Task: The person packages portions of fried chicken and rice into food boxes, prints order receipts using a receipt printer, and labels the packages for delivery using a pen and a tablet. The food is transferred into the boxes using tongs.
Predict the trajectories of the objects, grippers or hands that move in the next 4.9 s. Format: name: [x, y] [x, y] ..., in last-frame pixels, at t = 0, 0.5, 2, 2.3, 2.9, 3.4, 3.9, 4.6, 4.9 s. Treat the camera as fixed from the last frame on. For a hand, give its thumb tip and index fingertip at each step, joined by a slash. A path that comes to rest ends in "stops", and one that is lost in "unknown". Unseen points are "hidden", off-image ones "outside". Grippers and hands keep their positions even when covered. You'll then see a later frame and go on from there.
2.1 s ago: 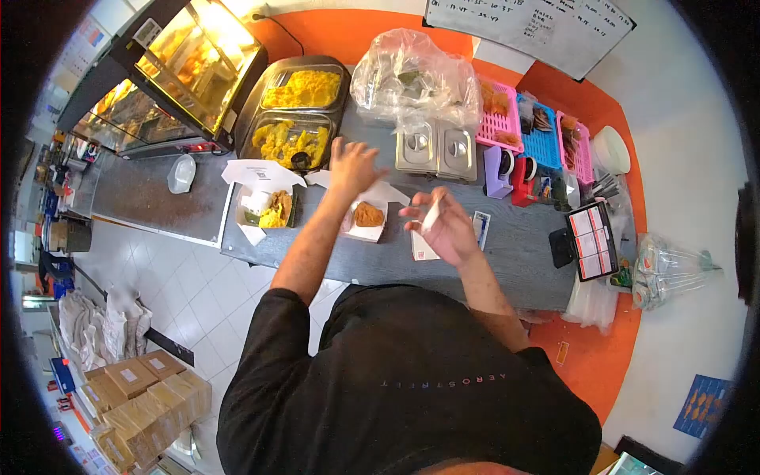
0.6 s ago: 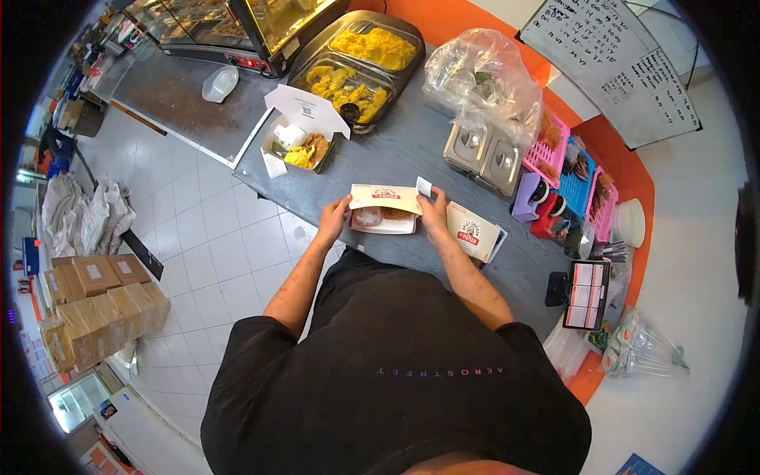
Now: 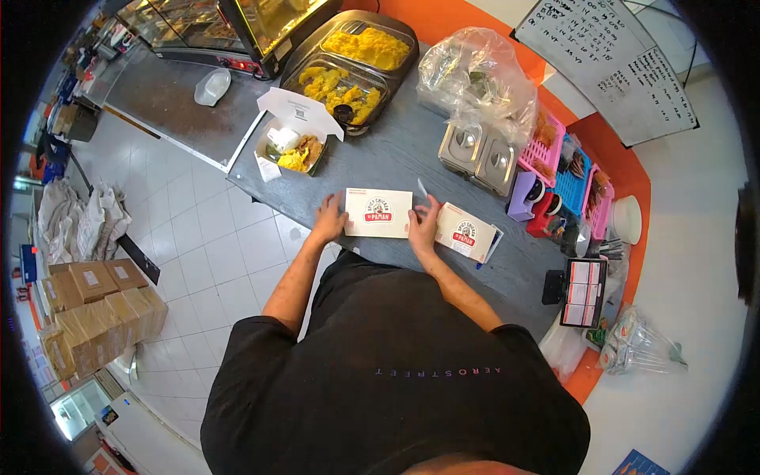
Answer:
cream and red food box: [378, 213] [390, 208] [396, 207] [393, 206] [403, 205] [476, 238] [436, 245] [469, 248] [470, 248]
small white sticker: [423, 189] [411, 217] [397, 223] hidden hidden hidden hidden hidden hidden
printed order receipt: [494, 241] [494, 241] [494, 241] [494, 241] [494, 241] [494, 241] [492, 244] [468, 242] [464, 243]
blue pen: [483, 259] [483, 259] [483, 259] [483, 259] [483, 259] [483, 259] [491, 249] [508, 250] [508, 250]
left hand: [347, 215]/[346, 194] [367, 236]/[389, 214] [385, 234]/[391, 207] [381, 236]/[391, 209] [391, 233]/[399, 200] [472, 252]/[492, 222] [439, 246]/[427, 241] [462, 258]/[467, 242] [464, 261]/[462, 243]
right hand: [410, 211]/[429, 195] [419, 227]/[414, 215] [394, 226]/[404, 209] [403, 231]/[407, 221] [502, 251]/[507, 252] [475, 279]/[466, 274] [488, 261]/[493, 255] [539, 235]/[539, 235] [546, 221]/[542, 224]

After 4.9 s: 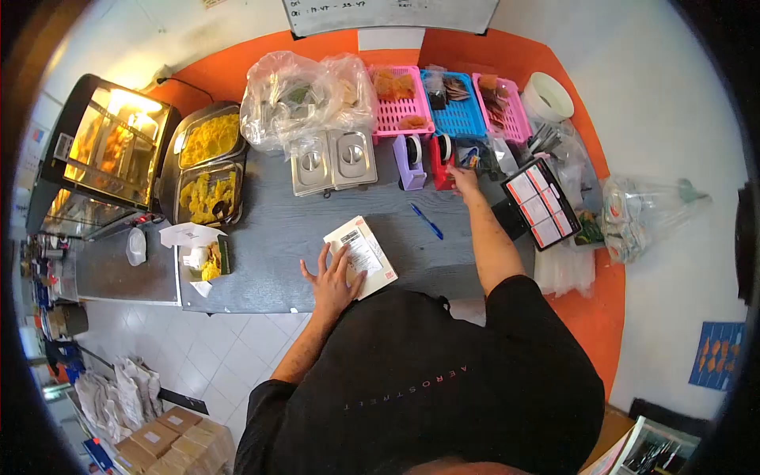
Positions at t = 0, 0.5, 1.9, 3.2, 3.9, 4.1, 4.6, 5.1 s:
cream and red food box: [361, 256] [362, 256] [363, 254] [342, 255] stops
printed order receipt: [361, 252] [361, 252] [362, 254] [342, 252] [344, 250] [350, 248] [338, 253] [338, 253]
left hand: [362, 271]/[350, 257] [364, 275]/[355, 257] [363, 281]/[355, 247] [327, 257]/[343, 227] [374, 256]/[366, 227] [389, 247]/[380, 222] [430, 221]/[425, 200] [483, 186]/[481, 168]
right hand: [448, 167]/[449, 171] [431, 200]/[432, 199] [440, 201]/[439, 206] [463, 182]/[462, 179] [525, 136]/[531, 134] [528, 135]/[532, 135] [523, 133]/[527, 132] [512, 149]/[514, 147]

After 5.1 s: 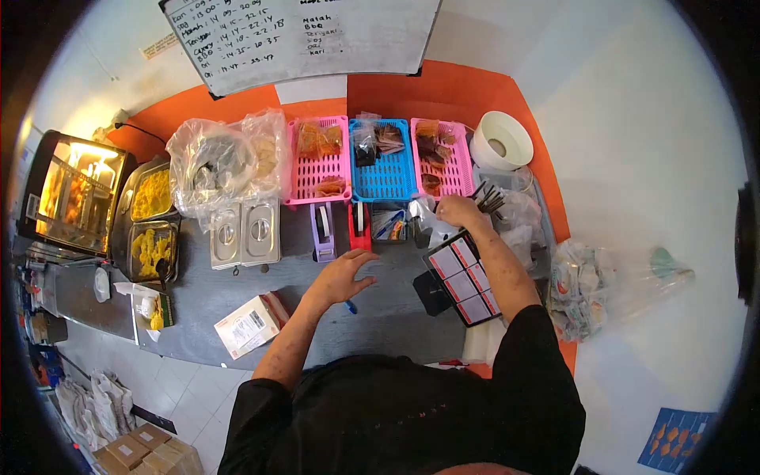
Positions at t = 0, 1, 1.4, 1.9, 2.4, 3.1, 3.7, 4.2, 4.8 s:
small crumpled clear plastic wrapper: [432, 216] [474, 199] [325, 264] [245, 302] [230, 304] [234, 332] hidden hidden hidden
left hand: [374, 280]/[376, 257] [441, 229]/[435, 204] [320, 266]/[323, 261] [238, 329]/[229, 318] [238, 328]/[234, 322] [238, 333]/[236, 330] [234, 318]/[227, 296] [251, 330]/[259, 320] [366, 353]/[342, 329]
right hand: [439, 216]/[443, 212] [494, 175]/[487, 179] [332, 277]/[322, 253] [250, 306]/[248, 294] [235, 298]/[226, 284] [232, 316]/[214, 300] [277, 354]/[296, 333] [264, 321]/[260, 317] [523, 351]/[526, 351]

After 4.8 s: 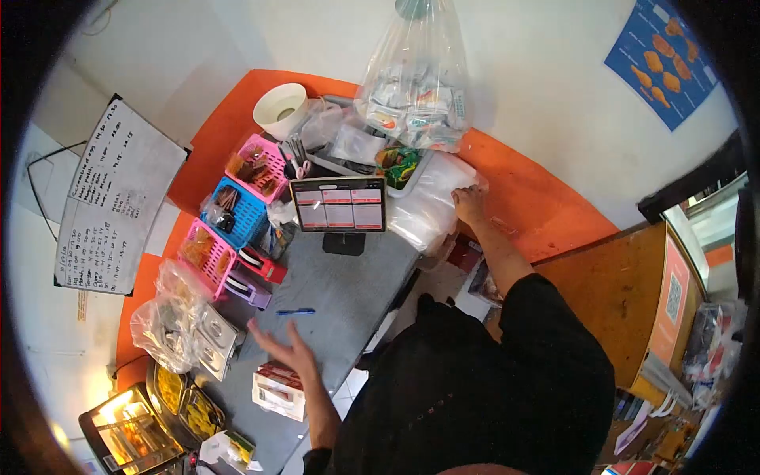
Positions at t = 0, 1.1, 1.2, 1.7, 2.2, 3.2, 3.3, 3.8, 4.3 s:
clear plastic carrier bag: [442, 196] [420, 253] [397, 259] [270, 371] [255, 340] [293, 387] [299, 385] [305, 414] [331, 416]
left hand: [290, 326]/[252, 326] [402, 254]/[384, 225] [369, 272]/[363, 258] [228, 412]/[235, 396] [259, 395]/[262, 390] [292, 396]/[296, 388] [303, 402]/[303, 394] [303, 415]/[306, 410] [313, 416]/[318, 407]
right hand: [453, 193]/[457, 190] [396, 234]/[394, 231] [394, 249]/[386, 238] [238, 284]/[246, 301] [257, 255]/[251, 262] [287, 370]/[261, 350] [291, 380]/[279, 371] [259, 411]/[258, 400] [324, 407]/[323, 400]

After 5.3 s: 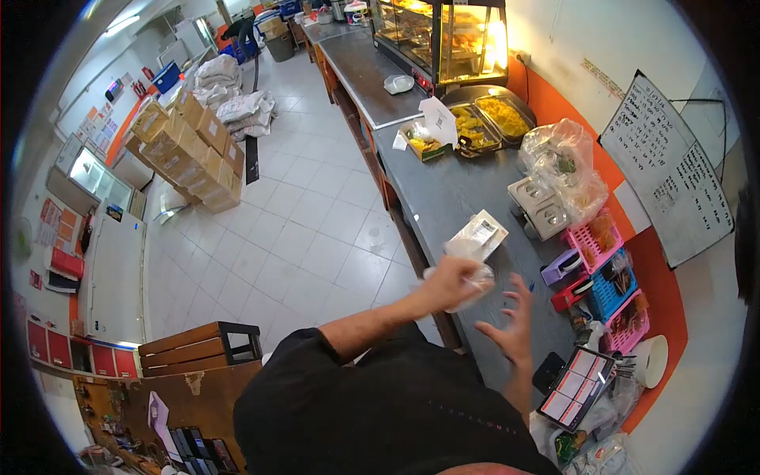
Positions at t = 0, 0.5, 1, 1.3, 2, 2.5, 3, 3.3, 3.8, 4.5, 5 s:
cream and red food box: [477, 237] [477, 237] [477, 237] [477, 237] [484, 236] [486, 268] [486, 268] [486, 268] [477, 270] [462, 199] [452, 201]
cream and red food box: hidden hidden hidden hidden [476, 235] [478, 262] [478, 262] [478, 262] [470, 261] [438, 201] hidden
printed order receipt: [481, 234] [481, 234] [481, 234] [481, 234] [484, 223] [487, 231] [490, 238] [490, 238] [482, 244] [473, 179] [456, 183]
clear plastic carrier bag: [461, 275] [517, 264] [478, 333] [468, 304] [391, 173] [435, 173] [443, 177] [448, 192] [448, 183] [431, 186] [448, 202]
left hand: [482, 278]/[468, 276] [415, 228]/[417, 224] [429, 284]/[418, 294] [426, 290]/[419, 281] [347, 143]/[350, 153] [405, 159]/[404, 164] [425, 156]/[423, 151] [428, 197]/[438, 189] [473, 228]/[477, 229] [421, 184]/[405, 179] [419, 185]/[428, 200]
right hand: [490, 320]/[519, 283] [576, 322]/[579, 315] [510, 372]/[509, 360] [511, 339]/[512, 334] [446, 204]/[450, 196] [477, 173]/[485, 174] [445, 210]/[449, 180] [457, 209]/[458, 180] [498, 253]/[502, 257] [477, 187]/[464, 183] [471, 187]/[477, 191]

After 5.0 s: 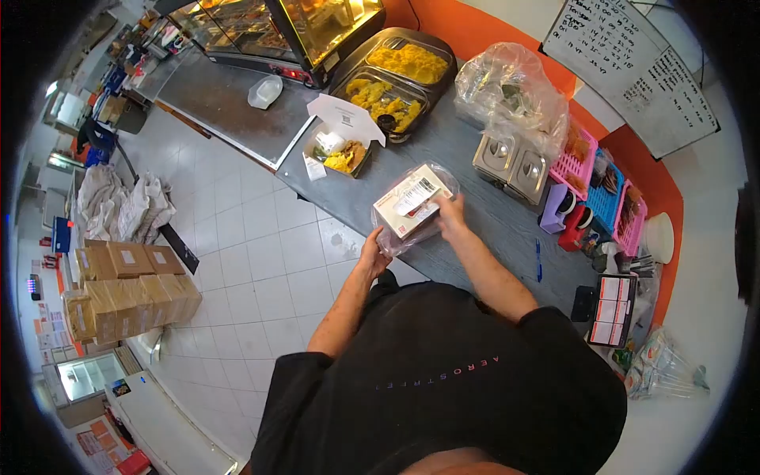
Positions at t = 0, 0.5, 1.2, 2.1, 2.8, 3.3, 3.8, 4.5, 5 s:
cream and red food box: [412, 201] [408, 202] [430, 219] [441, 221] [482, 235] [554, 255] [512, 254] [493, 262] [500, 261]
cream and red food box: hidden hidden hidden hidden hidden [552, 285] [511, 260] [494, 269] [497, 272]
printed order receipt: [414, 195] [415, 198] [443, 220] hidden hidden [601, 267] [547, 260] [524, 258] [531, 262]
clear plastic carrier bag: [413, 211] [409, 202] [440, 218] [441, 216] [478, 235] [567, 256] [519, 259] [502, 265] [507, 266]
left hand: [377, 224]/[394, 229] [365, 205]/[369, 213] [399, 205]/[388, 197] [451, 221]/[458, 204] [473, 244]/[484, 220] [595, 228]/[595, 228] [555, 252]/[543, 225] [521, 274]/[515, 274] [523, 277]/[520, 274]
right hand: [437, 193]/[441, 188] [456, 176]/[458, 178] [505, 185]/[507, 171] [430, 208]/[438, 198] [460, 227]/[458, 214] [587, 306]/[609, 322] [581, 252]/[575, 251] [590, 234]/[589, 232] [596, 232]/[595, 230]

